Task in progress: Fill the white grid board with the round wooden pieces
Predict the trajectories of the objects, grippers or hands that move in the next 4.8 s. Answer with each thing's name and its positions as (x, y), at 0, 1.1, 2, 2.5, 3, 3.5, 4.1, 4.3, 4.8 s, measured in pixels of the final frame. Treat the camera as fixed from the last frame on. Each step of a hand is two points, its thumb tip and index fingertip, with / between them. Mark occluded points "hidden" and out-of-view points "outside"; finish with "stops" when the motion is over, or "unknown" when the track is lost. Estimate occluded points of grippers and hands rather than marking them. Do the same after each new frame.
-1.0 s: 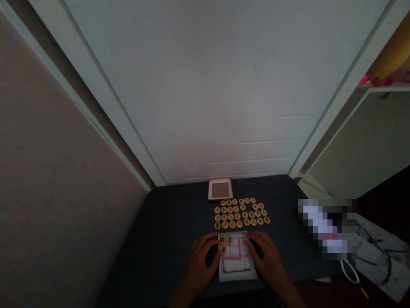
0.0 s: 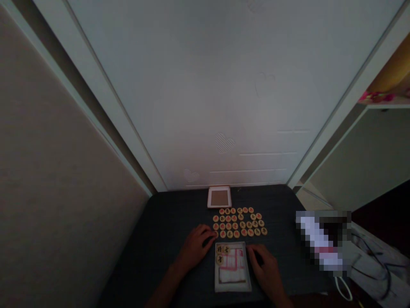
round wooden piece: (216, 234) (208, 237) (230, 251) (236, 250) (244, 239) (238, 250) (227, 262) (229, 259) (230, 260)
left hand: (214, 239)/(219, 237) (210, 239)/(208, 232) (229, 256)/(234, 249) (219, 258)/(222, 250) (216, 263)/(221, 254) (216, 263)/(220, 254) (216, 269)/(222, 255) (216, 271)/(223, 262) (213, 270)/(222, 257)
right hand: (251, 251)/(247, 253) (251, 250)/(247, 249) (232, 259)/(231, 255) (237, 251)/(233, 247) (243, 246)/(242, 235) (237, 252)/(236, 250) (225, 263)/(224, 262) (230, 258)/(227, 256) (231, 259)/(228, 256)

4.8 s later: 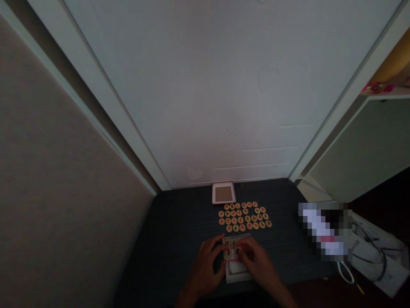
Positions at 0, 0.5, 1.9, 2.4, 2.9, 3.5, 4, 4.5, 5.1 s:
round wooden piece: (238, 252) (233, 261) (231, 263) stops
left hand: (223, 261)/(230, 249) (223, 262)/(228, 247) (222, 261)/(229, 248) (222, 261)/(229, 248) (223, 262)/(229, 248) (223, 261)/(229, 248) (228, 255)/(230, 241) (228, 257)/(232, 244) (228, 262)/(233, 254)
right hand: (240, 250)/(236, 248) (233, 262)/(232, 259) (236, 270)/(231, 267) (235, 267)/(231, 268) (233, 266)/(230, 265) (239, 258)/(235, 255) (255, 247)/(253, 246) stops

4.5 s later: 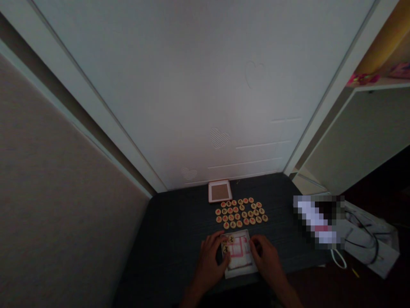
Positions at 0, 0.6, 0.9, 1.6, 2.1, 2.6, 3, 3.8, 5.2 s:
round wooden piece: (259, 220) (259, 220) (259, 220) (259, 220) (259, 220) (259, 220) (259, 220) (261, 228) (236, 246)
left hand: (225, 253)/(229, 241) (226, 258)/(231, 250) (225, 256)/(231, 249) (225, 252)/(232, 242) (224, 250)/(227, 237) (218, 246)/(222, 234) (218, 246)/(221, 235) (218, 247)/(222, 235) (237, 253)/(235, 247)
right hand: (251, 242)/(249, 243) (252, 242)/(250, 243) (252, 242)/(250, 244) (252, 243)/(250, 244) (255, 240)/(252, 242) (266, 225)/(263, 218) (262, 230)/(256, 223) (261, 233)/(261, 226) (240, 256)/(236, 247)

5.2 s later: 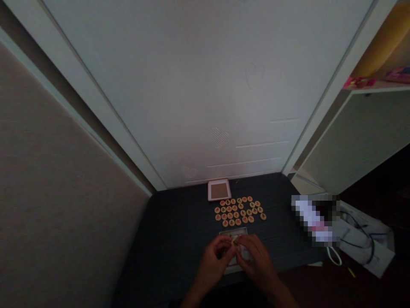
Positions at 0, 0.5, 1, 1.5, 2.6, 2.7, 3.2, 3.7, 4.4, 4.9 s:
round wooden piece: (234, 243) (234, 248) (234, 246) (242, 241) (234, 249) (234, 249) (229, 259) (228, 264) (226, 266) (224, 267)
left hand: (236, 249)/(234, 244) (233, 243)/(238, 245) (231, 242)/(237, 248) (223, 247)/(225, 243) (222, 278)/(230, 255) (221, 279)/(229, 256) stops
right hand: (239, 253)/(235, 243) (236, 256)/(232, 244) (235, 252)/(231, 241) (241, 243)/(240, 239) (236, 253)/(232, 248) (235, 254)/(231, 250) (231, 258)/(229, 261) (229, 262)/(226, 263) (229, 263)/(226, 267) (232, 257)/(229, 261)

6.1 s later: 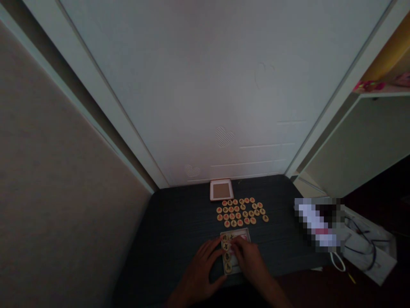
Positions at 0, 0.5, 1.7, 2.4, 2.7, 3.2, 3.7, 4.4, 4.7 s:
left hand: (222, 278)/(228, 253) (222, 274)/(225, 250) (218, 257)/(222, 244) (218, 226)/(224, 218) (217, 209)/(220, 202) (218, 202)/(220, 200) (219, 202)/(223, 199) (232, 202)/(234, 202) (240, 208)/(240, 208)
right hand: (234, 244)/(229, 247) (250, 233)/(246, 231) (248, 236)/(245, 237) (257, 235)/(253, 235) stops

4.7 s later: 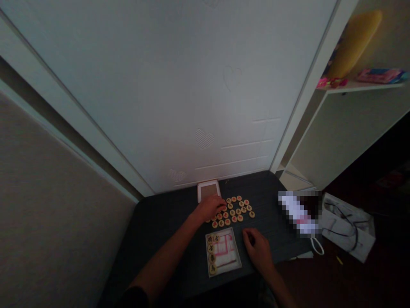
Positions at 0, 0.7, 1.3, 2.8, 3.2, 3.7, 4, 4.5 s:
round wooden piece: (217, 203) (218, 202) (218, 202) (218, 202) (219, 203) (218, 203) (218, 204) (227, 225)
left hand: (226, 208)/(227, 208) (219, 205)/(218, 206) (220, 204)/(218, 205) (220, 202)/(217, 204) (221, 203)/(217, 204) (220, 202)/(216, 203) (219, 205)/(217, 203) (227, 233)/(228, 226)
right hand: (245, 233)/(242, 235) (245, 234)/(242, 235) (245, 234)/(242, 235) (245, 234)/(242, 235) (245, 234)/(242, 234) (245, 234)/(242, 235) (245, 234)/(242, 235) (236, 233)/(232, 231)

